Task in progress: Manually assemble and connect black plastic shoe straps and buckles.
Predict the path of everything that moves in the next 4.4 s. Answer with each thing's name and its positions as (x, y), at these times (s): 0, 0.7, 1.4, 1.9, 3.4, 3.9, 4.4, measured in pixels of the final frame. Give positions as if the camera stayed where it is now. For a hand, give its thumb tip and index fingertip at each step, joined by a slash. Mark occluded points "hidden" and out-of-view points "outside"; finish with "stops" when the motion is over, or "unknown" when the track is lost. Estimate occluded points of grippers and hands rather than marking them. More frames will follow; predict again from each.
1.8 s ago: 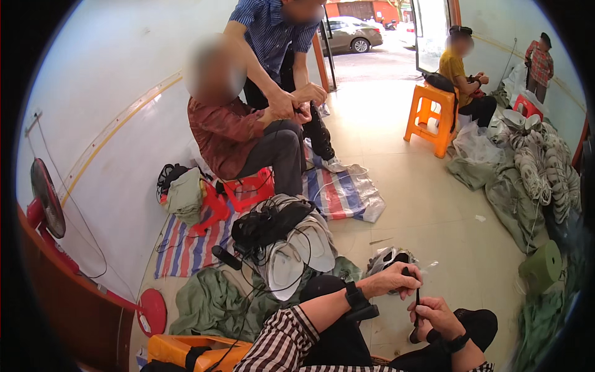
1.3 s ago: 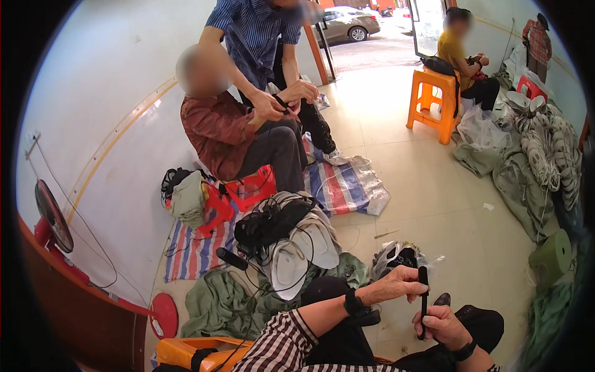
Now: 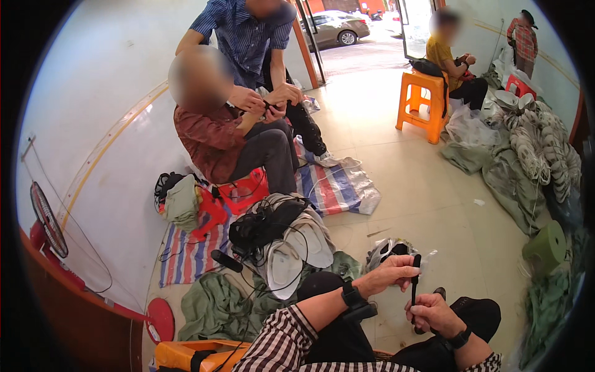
black plastic shoe strap: (415, 285) (413, 287) (408, 285) (420, 267) (417, 248) (398, 255) hidden
left hand: (417, 268)/(415, 274) (417, 270)/(416, 274) (410, 258)/(415, 260) (405, 260)/(409, 261) (373, 232)/(380, 231) (365, 238)/(374, 240) (363, 232)/(369, 236)
right hand: (413, 308)/(407, 309) (408, 312)/(403, 312) (411, 308)/(408, 308) (420, 289)/(422, 288) (430, 260)/(430, 258) (407, 261)/(406, 262) (403, 258)/(405, 255)

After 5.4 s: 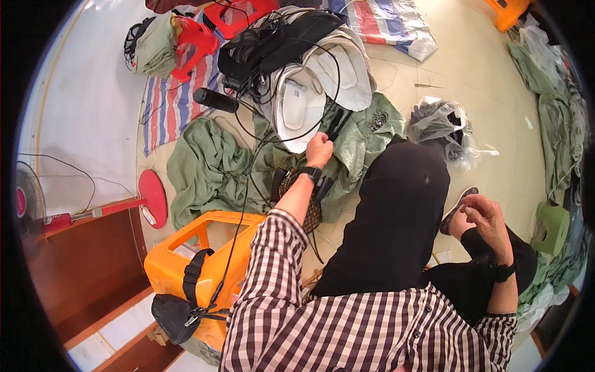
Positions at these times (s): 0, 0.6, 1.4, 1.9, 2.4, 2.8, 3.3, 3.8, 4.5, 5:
black plastic shoe strap: hidden hidden (323, 131) (331, 129) (371, 116) (371, 118) (367, 116) (370, 117) (538, 185) (528, 243)
left hand: (328, 141)/(325, 137) (334, 136)/(325, 125) (320, 142)/(318, 136) (328, 142)/(330, 140) (370, 126)/(367, 127) (366, 128)/(362, 121) (365, 127)/(361, 129) (375, 128)/(372, 130) (530, 196)/(525, 193) (516, 254)/(512, 250)
right hand: (467, 209)/(465, 204) (467, 223)/(469, 214) (461, 227)/(461, 216) (460, 228)/(460, 218) (461, 230)/(460, 218) (463, 233)/(463, 221) (462, 235)/(462, 223) (456, 243)/(455, 232) (520, 230)/(514, 220) (515, 210)/(509, 208)

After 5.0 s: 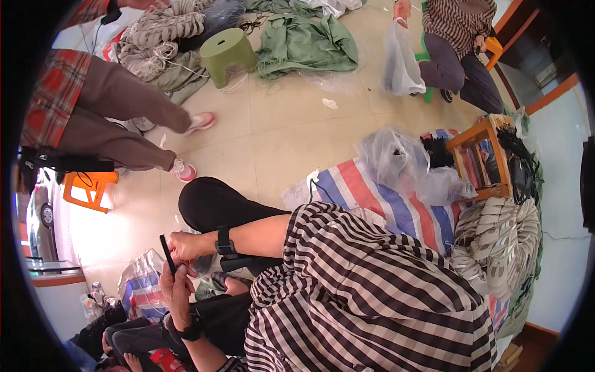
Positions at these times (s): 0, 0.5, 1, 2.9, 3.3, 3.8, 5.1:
black plastic shoe strap: (168, 258) (168, 273) (172, 275) (154, 255) (158, 256) (158, 266) (182, 286)
left hand: (180, 265)/(184, 262) (175, 275)/(178, 274) (180, 277)/(183, 276) (170, 280)/(173, 273) (176, 275)/(179, 271) (169, 275)/(174, 268) (172, 282)/(177, 289)
right hand: (171, 262)/(174, 265) (177, 264)/(178, 267) (180, 266)/(182, 267) (141, 238)/(148, 249) (150, 241)/(154, 246) (171, 269)/(158, 266) (163, 258)/(166, 261)

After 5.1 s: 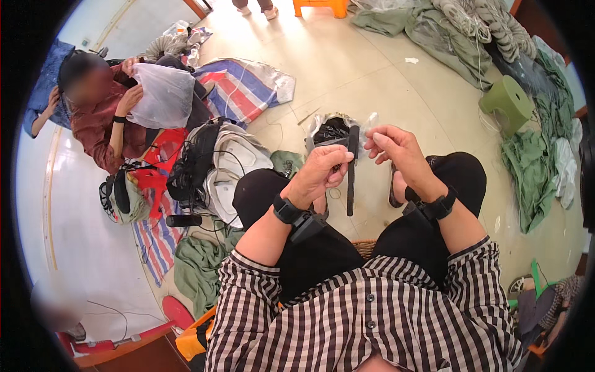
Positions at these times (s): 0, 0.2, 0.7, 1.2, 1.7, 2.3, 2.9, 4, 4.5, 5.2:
black plastic shoe strap: (351, 169) (357, 177) (360, 183) (343, 155) (344, 161) (346, 168) (342, 161) hidden hidden hidden
small metal buckle: hidden hidden hidden (339, 164) hidden hidden (370, 135) hidden hidden hidden
left hand: (348, 153)/(342, 163) (356, 162)/(349, 171) (356, 162)/(350, 172) (336, 146)/(344, 148) (346, 157)/(352, 161) (347, 154)/(351, 156) (346, 155)/(354, 151) (320, 137)/(327, 143) (347, 134)/(350, 129) (365, 136)/(369, 131)
right hand: (377, 136)/(368, 136) (375, 137)/(368, 135) (368, 151)/(363, 150) (357, 172)/(354, 162) (353, 183)/(350, 175) (368, 143)/(364, 144) (376, 138)/(369, 137) (337, 158)/(338, 149) (339, 133)/(344, 113) (349, 131)/(359, 115)

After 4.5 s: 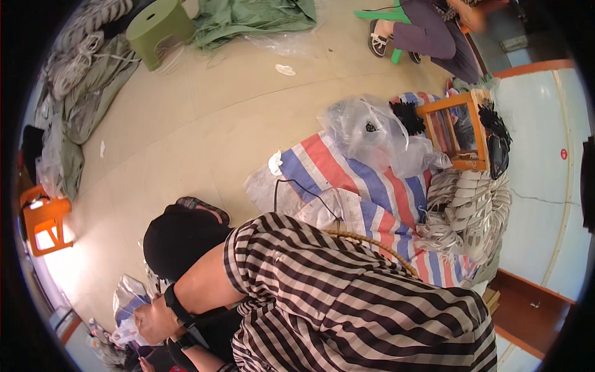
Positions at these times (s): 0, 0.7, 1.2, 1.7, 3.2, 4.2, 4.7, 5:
black plastic shoe strap: hidden hidden hidden hidden hidden (157, 276) (161, 288) (160, 291)
left hand: (157, 311)/(154, 304) (157, 292)/(152, 283) (165, 289)/(160, 280) (167, 308)/(162, 300) (169, 297)/(162, 286) (144, 273)/(147, 274) (143, 280)/(146, 278) (143, 283)/(146, 281)
right hand: (159, 300)/(143, 295) (156, 296)/(142, 289) (160, 292)/(151, 282) (156, 298)/(144, 295) (151, 324)/(148, 321) (170, 283)/(166, 279) (175, 276)/(171, 274) (175, 281)/(172, 279)

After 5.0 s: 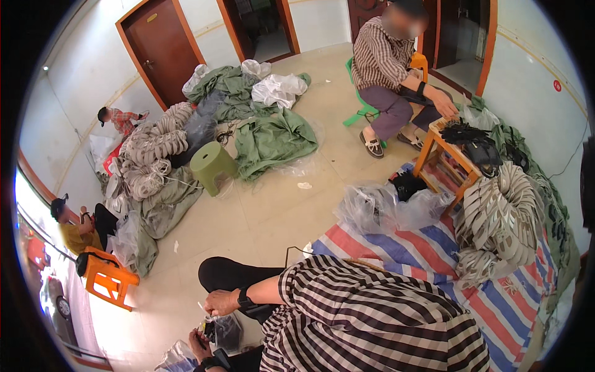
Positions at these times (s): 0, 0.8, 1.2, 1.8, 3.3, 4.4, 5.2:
black plastic shoe strap: (204, 331) (205, 331) (203, 335) (206, 350) (212, 347) (195, 317) (194, 291)
left hand: (192, 330)/(195, 330) (196, 333)/(199, 334) (195, 330)/(199, 331) (191, 340)/(197, 340) (202, 338)/(208, 338) (210, 325)/(208, 324) (215, 293)/(209, 289)
right hand: (217, 314)/(214, 313) (216, 316)/(213, 315) (215, 317)/(214, 315) (210, 328)/(207, 326) (205, 337)/(204, 334) (173, 313)/(160, 304) (200, 332)/(194, 332)

